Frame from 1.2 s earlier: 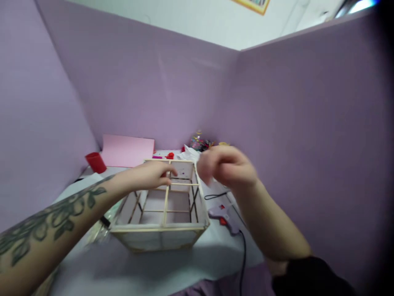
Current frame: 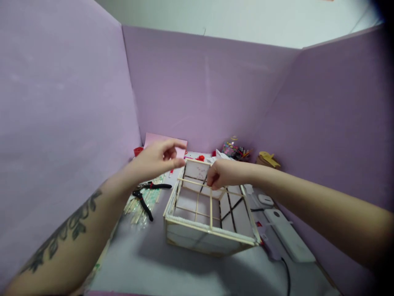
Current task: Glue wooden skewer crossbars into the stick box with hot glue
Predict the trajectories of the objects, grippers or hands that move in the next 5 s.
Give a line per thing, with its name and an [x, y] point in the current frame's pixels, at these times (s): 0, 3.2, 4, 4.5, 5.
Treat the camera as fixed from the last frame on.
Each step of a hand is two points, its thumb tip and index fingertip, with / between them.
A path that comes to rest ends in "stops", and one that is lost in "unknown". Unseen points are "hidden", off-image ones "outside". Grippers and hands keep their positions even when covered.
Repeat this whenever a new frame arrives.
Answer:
wooden stick box with white paper sides: [211, 207] [225, 166] [204, 176] stops
left hand: [185, 162]/[186, 151] [162, 239]/[163, 235] stops
right hand: [215, 190]/[208, 189] [224, 155]/[221, 153] [203, 162]/[200, 160] [204, 163]/[203, 160] [206, 162]/[205, 155]

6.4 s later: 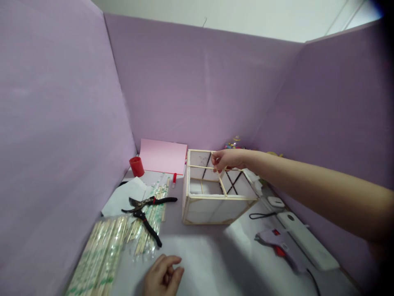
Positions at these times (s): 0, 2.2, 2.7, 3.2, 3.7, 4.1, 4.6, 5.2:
wooden stick box with white paper sides: [217, 187] [222, 190] [219, 185] [218, 186] [217, 190] [221, 230] [226, 248] [224, 246]
left hand: [181, 269]/[180, 263] [229, 166]/[227, 165] [227, 165]/[227, 167] [227, 166]/[227, 169] [227, 171]/[226, 171] [234, 200]/[233, 199] [237, 214]/[235, 210] [225, 197]/[223, 193]

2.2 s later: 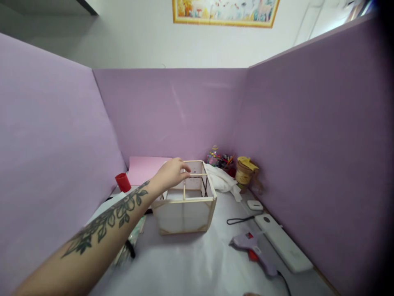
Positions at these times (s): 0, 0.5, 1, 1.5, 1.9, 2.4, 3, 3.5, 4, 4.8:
wooden stick box with white paper sides: [185, 196] [187, 192] [186, 193] [183, 197] [176, 230] [173, 245] [177, 245] [177, 245] [174, 239] [174, 235]
left hand: [190, 174]/[190, 173] [194, 173]/[195, 175] [195, 174]/[196, 177] [194, 179]/[195, 179] [191, 203]/[193, 202] [189, 215]/[190, 212] [179, 200]/[179, 197] [152, 213]/[156, 212] stops

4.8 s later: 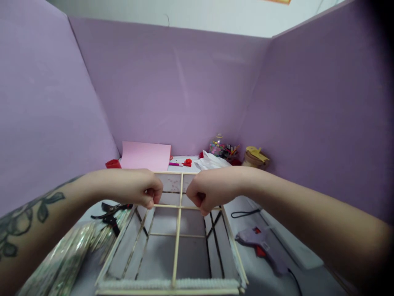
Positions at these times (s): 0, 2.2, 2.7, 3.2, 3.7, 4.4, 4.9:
wooden stick box with white paper sides: [177, 237] [183, 230] [182, 224] [184, 236] [190, 238] [206, 233] [207, 221]
left hand: [147, 205]/[152, 207] [162, 222]/[167, 220] [162, 221]/[164, 221] [158, 225]/[186, 210] [159, 212]/[194, 199] [178, 224]/[201, 192] [188, 213]/[208, 179]

